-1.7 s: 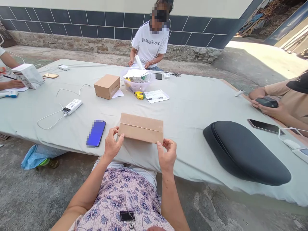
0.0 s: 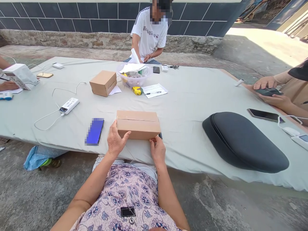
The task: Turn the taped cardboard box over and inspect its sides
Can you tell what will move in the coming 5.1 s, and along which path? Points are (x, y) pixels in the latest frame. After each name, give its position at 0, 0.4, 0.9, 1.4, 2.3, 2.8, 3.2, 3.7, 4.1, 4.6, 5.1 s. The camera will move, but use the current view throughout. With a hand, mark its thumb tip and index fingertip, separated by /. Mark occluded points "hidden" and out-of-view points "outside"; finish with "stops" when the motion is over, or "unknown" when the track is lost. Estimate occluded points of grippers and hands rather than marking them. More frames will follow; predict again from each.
taped cardboard box: (138, 125) (138, 125) (148, 124) (142, 120) (141, 117) (138, 119) stops
left hand: (129, 132)/(116, 120) (128, 132)/(115, 121) (132, 132)/(123, 122) (126, 135)/(122, 130) (143, 125)/(142, 112) (142, 125)/(142, 116) (142, 126)/(141, 117) (149, 130)/(140, 116) stops
right hand: (152, 140)/(150, 139) (153, 140)/(153, 137) (170, 139)/(172, 135) (148, 136)/(151, 126) (145, 133)/(146, 124) (146, 134)/(149, 126) (143, 140)/(144, 134) stops

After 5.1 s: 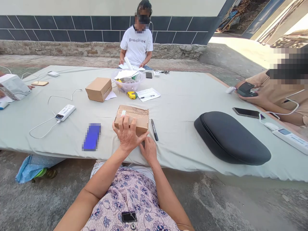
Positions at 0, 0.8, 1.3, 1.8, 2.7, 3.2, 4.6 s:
taped cardboard box: (132, 120) (134, 123) stops
left hand: (147, 131)/(136, 118) (133, 128)/(121, 117) (117, 124)/(117, 125) (116, 125)/(116, 126) (130, 130)/(119, 122) (127, 133)/(119, 123) (121, 136)/(115, 131)
right hand: (140, 142)/(141, 136) (148, 141)/(152, 133) (145, 136)/(148, 128) (145, 136)/(148, 128) (149, 136)/(148, 128) (149, 137)/(149, 129) (146, 141)/(145, 135)

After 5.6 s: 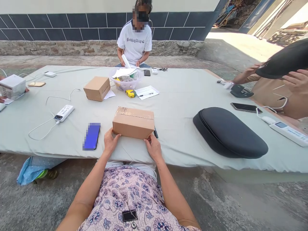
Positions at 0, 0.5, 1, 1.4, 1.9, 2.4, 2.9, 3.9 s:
left hand: (119, 134)/(116, 128) (116, 132)/(115, 131) (122, 132)/(113, 125) (125, 127)/(114, 117) (133, 125)/(123, 115) (124, 127)/(118, 117) (118, 136)/(117, 131) (117, 133)/(117, 132)
right hand: (146, 139)/(145, 135) (150, 137)/(150, 132) (147, 132)/(150, 128) (147, 128)/(152, 122) (136, 126)/(148, 116) (151, 128)/(154, 121) (149, 137)/(147, 134) (150, 135)/(150, 136)

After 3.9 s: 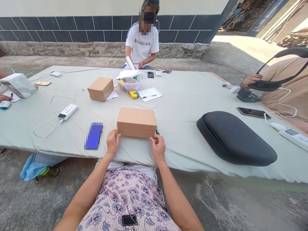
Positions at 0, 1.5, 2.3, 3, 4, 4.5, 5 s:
left hand: (118, 134)/(119, 133) (137, 115)/(129, 106) (129, 114)/(125, 107) (127, 114)/(124, 107) (125, 111)/(127, 113) (132, 116)/(126, 109) (126, 128)/(125, 122)
right hand: (152, 137)/(152, 137) (144, 123)/(142, 123) (142, 119)/(140, 121) (140, 119)/(143, 105) (154, 126)/(155, 121) (155, 128)/(152, 121) (148, 136)/(149, 129)

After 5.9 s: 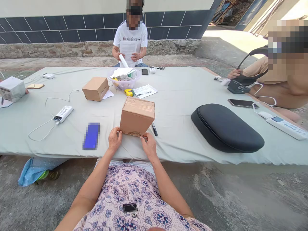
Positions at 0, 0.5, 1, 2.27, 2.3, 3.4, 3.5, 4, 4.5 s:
taped cardboard box: (137, 116) (132, 120) (133, 119) (132, 119) (132, 119) (134, 126) (134, 125) (133, 123) (131, 121)
left hand: (120, 132)/(121, 130) (121, 134)/(118, 128) (131, 129)/(120, 125) (120, 137)/(120, 136) (120, 137)/(120, 136) (133, 136)/(116, 126) (132, 135)/(115, 126) (118, 133)/(112, 126) (110, 129)/(108, 121)
right hand: (142, 136)/(142, 137) (141, 133)/(144, 132) (134, 130)/(145, 131) (142, 137)/(142, 133) (142, 137)/(142, 133) (138, 136)/(148, 131) (141, 134)/(148, 130) (139, 137)/(140, 129) (127, 130)/(126, 124)

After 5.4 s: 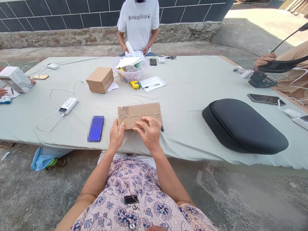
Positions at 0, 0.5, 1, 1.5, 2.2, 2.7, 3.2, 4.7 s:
taped cardboard box: (140, 116) (137, 116) (138, 118) (138, 117) (138, 118) (138, 118) (138, 118) (133, 114)
left hand: (123, 123)/(122, 119) (123, 124)/(115, 116) (123, 126)/(118, 118) (118, 131)/(118, 131) (125, 127)/(117, 124) (134, 127)/(118, 119) (132, 126)/(118, 120) (135, 131)/(127, 119)
right hand: (135, 126)/(136, 124) (157, 125)/(158, 119) (156, 125)/(157, 120) (153, 133)/(151, 133) (155, 128)/(158, 125) (140, 126)/(153, 121) (145, 125)/(156, 117) (136, 125)/(151, 112)

